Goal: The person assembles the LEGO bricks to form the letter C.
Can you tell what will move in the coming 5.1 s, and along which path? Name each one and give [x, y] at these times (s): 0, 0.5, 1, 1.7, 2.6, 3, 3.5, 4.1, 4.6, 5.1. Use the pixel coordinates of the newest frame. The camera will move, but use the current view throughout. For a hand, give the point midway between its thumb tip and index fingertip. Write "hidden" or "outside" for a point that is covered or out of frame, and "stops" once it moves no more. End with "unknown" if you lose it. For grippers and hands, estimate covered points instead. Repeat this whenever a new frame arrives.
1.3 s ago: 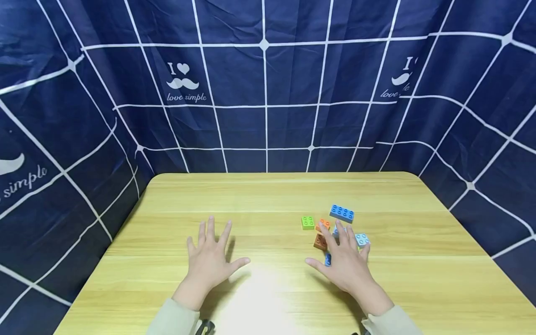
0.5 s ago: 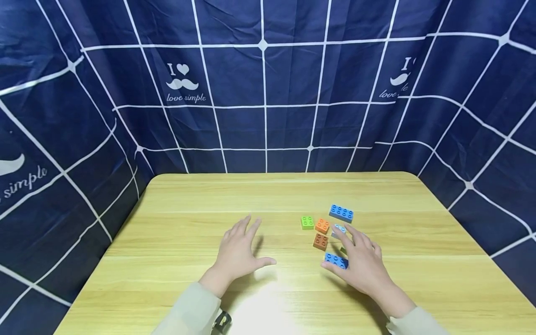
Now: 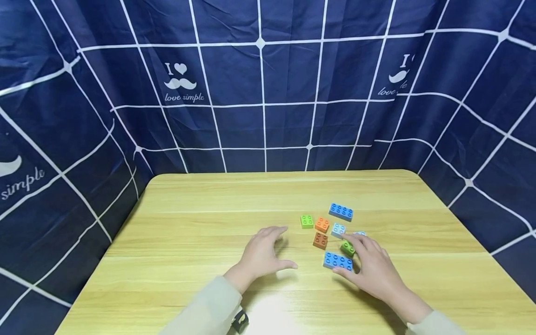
long blue LEGO brick: [338, 262] [338, 262] [338, 262] [339, 266] [310, 260] [291, 256] [276, 256] stops
left hand: [300, 247] [322, 259] [334, 264] [339, 268] [311, 265] [292, 262] [278, 261] stops
right hand: [345, 253] [355, 264] [355, 269] [352, 272] [323, 265] [304, 260] [289, 259] [288, 260] [288, 259] [317, 246]

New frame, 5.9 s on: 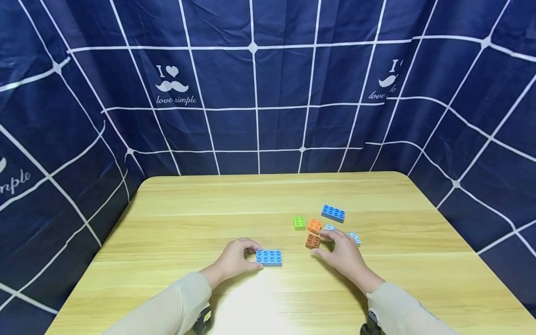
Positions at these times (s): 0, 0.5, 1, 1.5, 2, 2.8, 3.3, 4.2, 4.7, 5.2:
brown square LEGO brick: [312, 241] [311, 239] [299, 239] [274, 242] [259, 249] [254, 252] stops
right hand: [324, 244] [320, 243] [308, 242] [282, 246] [266, 253] [262, 256] [262, 257] [262, 257] [284, 246] [328, 237]

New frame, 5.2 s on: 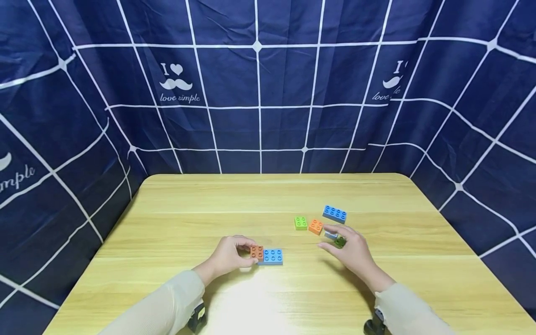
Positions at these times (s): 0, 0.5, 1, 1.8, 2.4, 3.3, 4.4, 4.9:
light blue square LEGO brick: [354, 240] [354, 240] [353, 240] [354, 232] [315, 235] [281, 249] stops
right hand: [331, 238] [357, 240] [361, 240] [364, 234] [325, 238] [289, 253] stops

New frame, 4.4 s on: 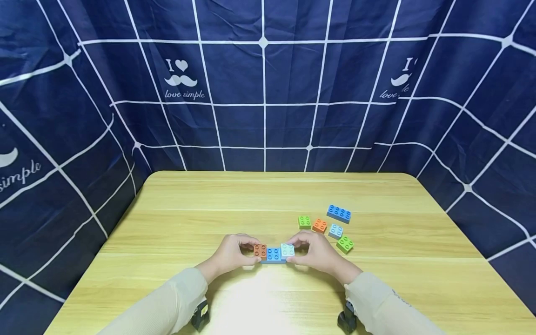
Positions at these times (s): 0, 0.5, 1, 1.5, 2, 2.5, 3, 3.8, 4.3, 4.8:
lime green square LEGO brick: [345, 244] [345, 244] [345, 244] [345, 244] [345, 244] [345, 243] [341, 238] [289, 234] [267, 243] [260, 245]
right hand: [294, 255] [293, 256] [296, 252] [332, 237] [353, 240] [354, 246] [348, 241] [296, 238] [273, 246] [266, 250]

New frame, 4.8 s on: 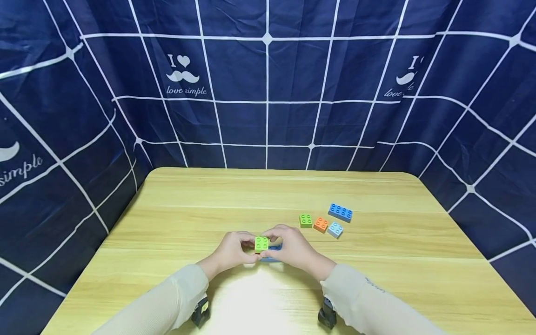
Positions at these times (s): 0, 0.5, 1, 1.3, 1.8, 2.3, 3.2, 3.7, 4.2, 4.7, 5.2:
light blue square LEGO brick: [335, 230] [335, 230] [335, 230] [335, 230] [335, 230] [335, 230] [335, 230] [336, 230] [336, 225] [310, 226] [279, 234]
right hand: [267, 249] [267, 251] [268, 251] [268, 250] [268, 250] [294, 236] [346, 227] [345, 231] [345, 226] [320, 228] [286, 236]

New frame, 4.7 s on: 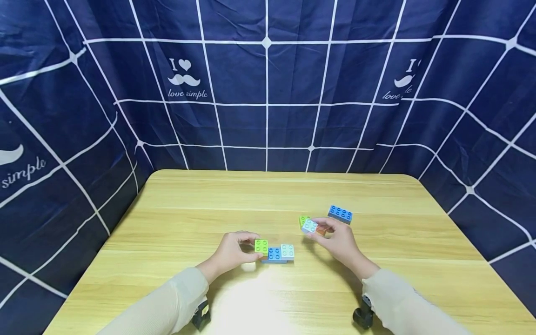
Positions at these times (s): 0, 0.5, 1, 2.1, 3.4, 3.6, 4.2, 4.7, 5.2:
light blue square LEGO brick: [309, 227] [278, 234] [264, 241] stops
right hand: [319, 230] [285, 237] [271, 244] [269, 247] [304, 229] [318, 225] [329, 224] [330, 227] [329, 221]

